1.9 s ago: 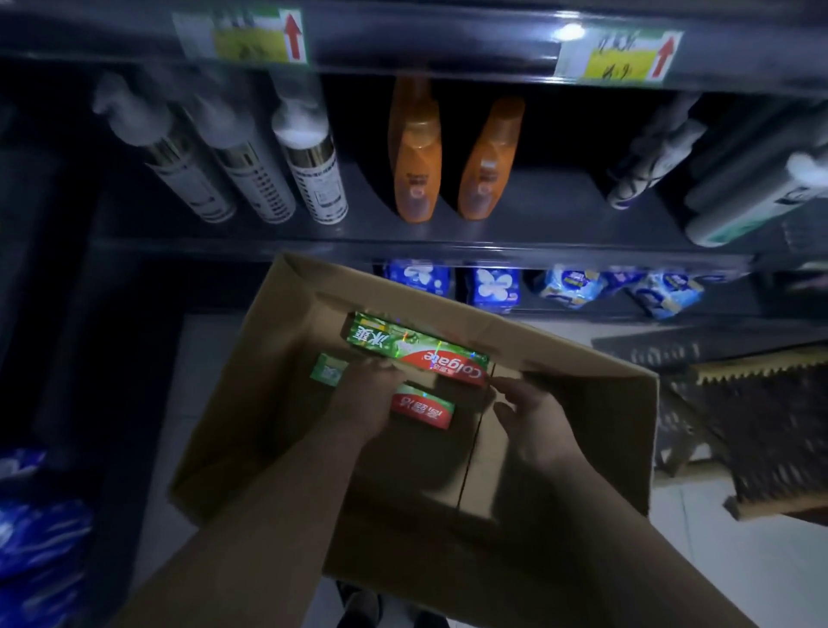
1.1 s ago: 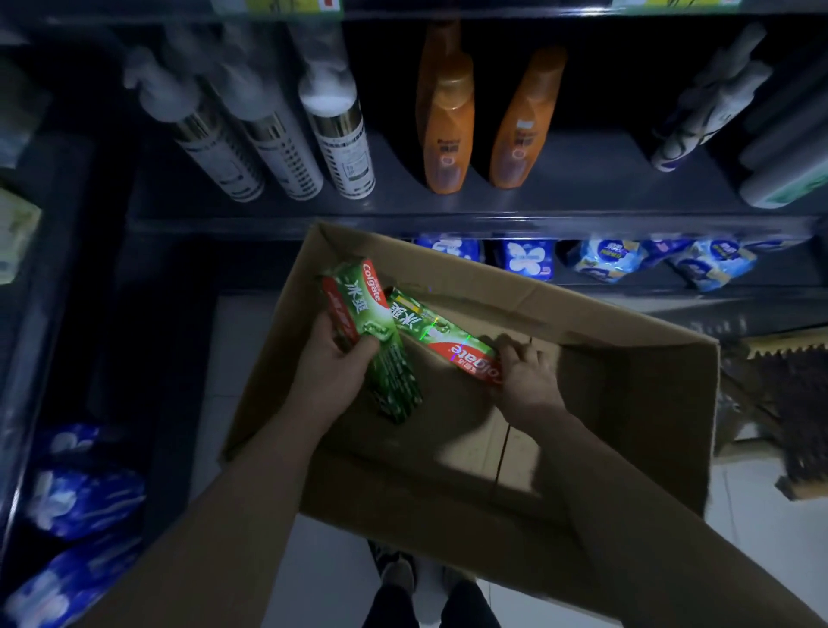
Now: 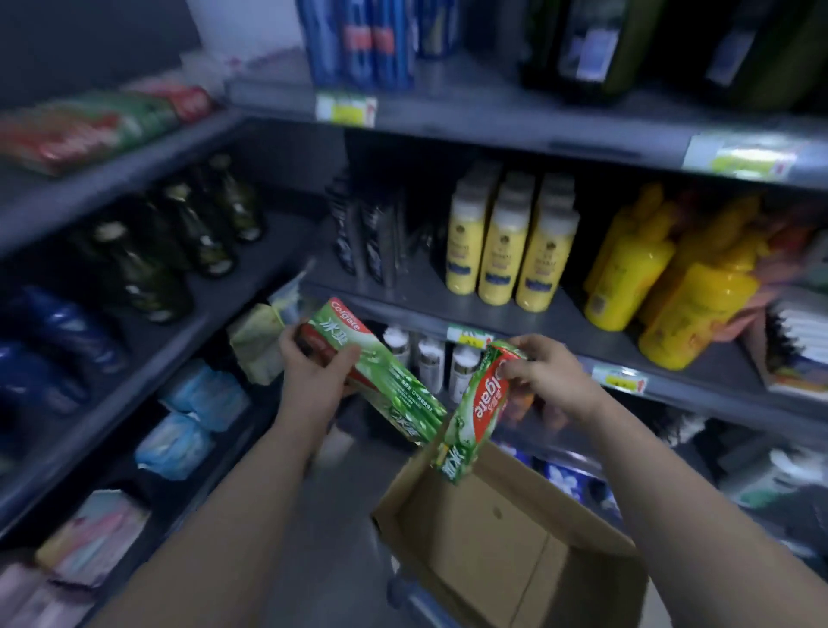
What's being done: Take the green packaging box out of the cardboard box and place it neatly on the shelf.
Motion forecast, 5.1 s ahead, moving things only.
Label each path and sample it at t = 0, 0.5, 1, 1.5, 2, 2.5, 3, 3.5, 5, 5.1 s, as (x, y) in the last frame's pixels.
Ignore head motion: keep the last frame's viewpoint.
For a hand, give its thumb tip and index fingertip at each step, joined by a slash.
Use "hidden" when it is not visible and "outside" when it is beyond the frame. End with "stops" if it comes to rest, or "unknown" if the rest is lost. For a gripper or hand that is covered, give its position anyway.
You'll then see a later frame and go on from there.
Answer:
green Colgate toothpaste box: (373, 372) (36, 317) outside outside outside outside outside outside outside outside
green Colgate toothpaste box: (476, 410) (256, 317) outside outside outside outside outside outside stops
left hand: (355, 346)/(316, 325) outside/(44, 258) outside outside outside outside outside outside outside outside
right hand: (500, 370)/(505, 352) (253, 210)/(262, 218) outside outside outside outside outside outside outside outside

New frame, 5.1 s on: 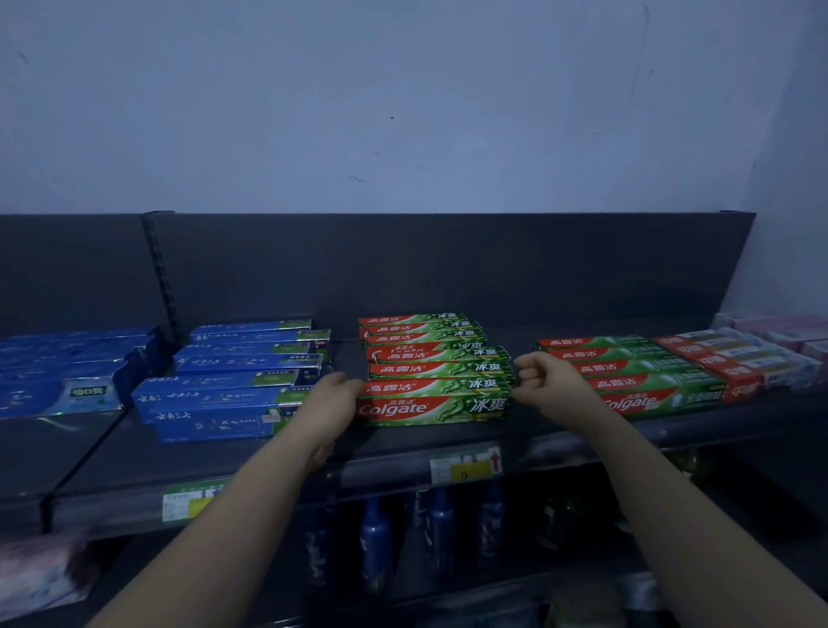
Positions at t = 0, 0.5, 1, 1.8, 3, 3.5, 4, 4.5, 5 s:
green Colgate toothpaste box: (432, 400) (450, 402) stops
green Colgate toothpaste box: (437, 370) (437, 370) (437, 370) (440, 368) (442, 387) stops
pair of green Colgate toothpaste boxes: (417, 325) (417, 325) (417, 325) (417, 325) (423, 326) (420, 327) (429, 337) stops
left hand: (364, 379)/(352, 376) (342, 377)/(330, 361) (358, 339)/(384, 365) (368, 321)/(395, 349) (398, 328)/(385, 321) (397, 332)/(365, 306) (399, 347)/(370, 321) (404, 345)/(386, 336) (404, 367)/(392, 363)
right hand: (514, 395)/(513, 371) (527, 359)/(530, 338) (501, 331)/(508, 342) (492, 317)/(496, 332) (478, 328)/(485, 314) (449, 325)/(450, 304) (463, 338)/(463, 319) (466, 345)/(474, 326) (476, 365)/(488, 342)

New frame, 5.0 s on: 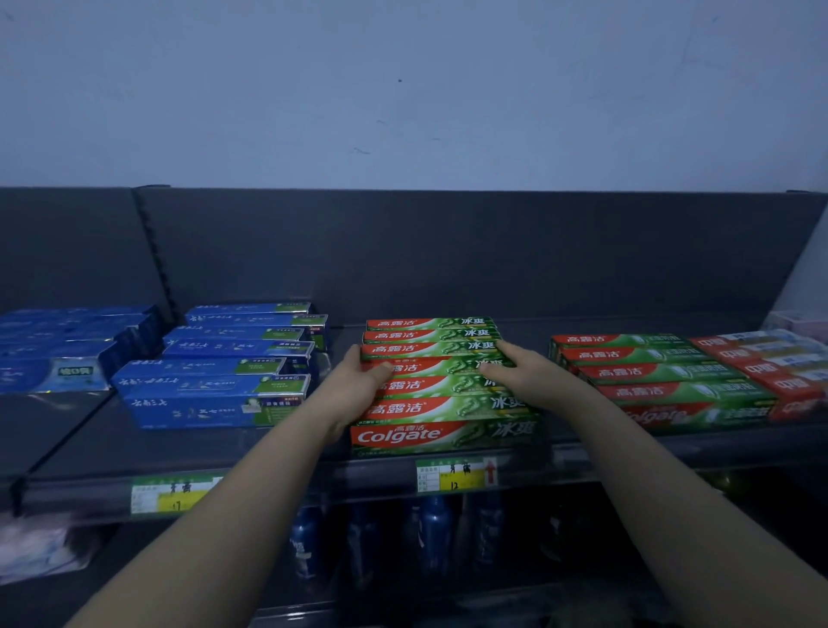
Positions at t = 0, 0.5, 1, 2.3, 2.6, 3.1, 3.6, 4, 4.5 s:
green Colgate toothpaste box: (440, 385) (440, 384) (436, 385) (419, 383) stops
row of blue toothpaste boxes with green ends: (226, 365) (226, 365) (226, 365) (220, 368) (212, 371) (231, 376) (248, 375) stops
left hand: (395, 363)/(384, 356) (403, 384)/(381, 357) (400, 383)/(377, 354) (162, 416)/(153, 343) (143, 428)/(148, 356) (163, 331)/(154, 315) (182, 315)/(177, 314) (194, 303)/(178, 300) (200, 314)/(198, 304)
right hand: (477, 363)/(495, 336) (482, 378)/(485, 352) (483, 378)/(488, 354) (220, 417)/(268, 344) (215, 425)/(268, 351) (229, 356)/(285, 323) (264, 334)/(309, 304) (267, 322)/(307, 296) (256, 337)/(289, 315)

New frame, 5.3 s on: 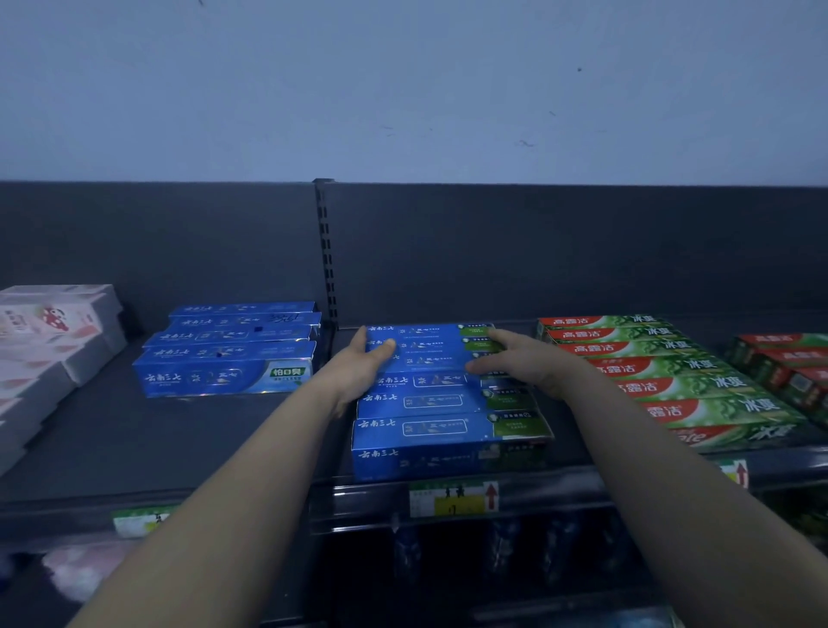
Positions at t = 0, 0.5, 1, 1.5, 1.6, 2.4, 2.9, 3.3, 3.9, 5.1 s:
row of blue toothpaste boxes: (233, 350) (233, 350) (233, 350) (233, 350) (233, 350) (222, 348) (229, 347) (248, 350) (228, 360) (185, 423)
left hand: (393, 336)/(362, 324) (381, 344)/(350, 341) (379, 364)/(344, 355) (312, 391)/(293, 371) (270, 387)/(250, 367) (167, 375)/(129, 328) (190, 355)/(180, 322) (200, 310)/(174, 295) (179, 346)/(172, 307) (123, 438)/(134, 366)
right hand: (462, 367)/(471, 341) (478, 370)/(489, 340) (485, 405)/(488, 378) (398, 389)/(422, 321) (363, 389)/(389, 317) (250, 379)/(282, 337) (250, 371)/(296, 303) (252, 315)/(301, 296) (249, 380)/(289, 313) (189, 467)/(274, 361)

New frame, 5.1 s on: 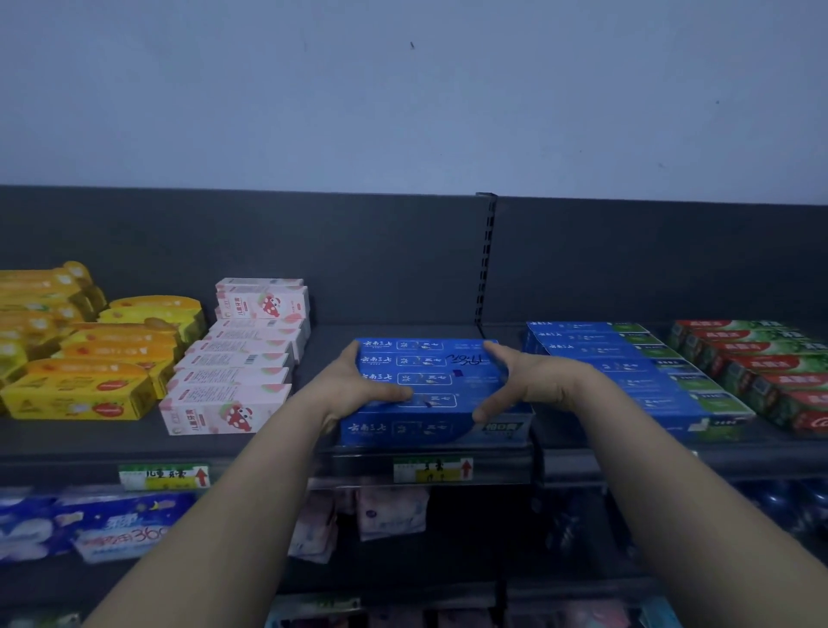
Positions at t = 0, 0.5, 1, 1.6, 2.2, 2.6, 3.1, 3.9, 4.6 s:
pink strawberry toothpaste boxes: (226, 405) (226, 405) (226, 405) (223, 403) (200, 415) stops
pink strawberry toothpaste boxes: (237, 364) (237, 364) (237, 364) (237, 364) (237, 364) (237, 364) (240, 348) (249, 368) (250, 381)
left hand: (419, 395)/(367, 345) (401, 373)/(342, 342) (207, 353)/(172, 337) (169, 377)/(183, 353) (146, 398)/(161, 371) (141, 389)/(159, 356) (195, 351)/(202, 320) (197, 354)/(207, 341) (227, 311)/(225, 289)
right hand: (474, 421)/(477, 346) (462, 420)/(478, 335) (329, 362)/(343, 306) (238, 393)/(245, 373) (198, 419)/(231, 384) (218, 411)/(250, 369) (261, 354)/(270, 324) (264, 359)/(272, 337) (279, 313)/(310, 288)

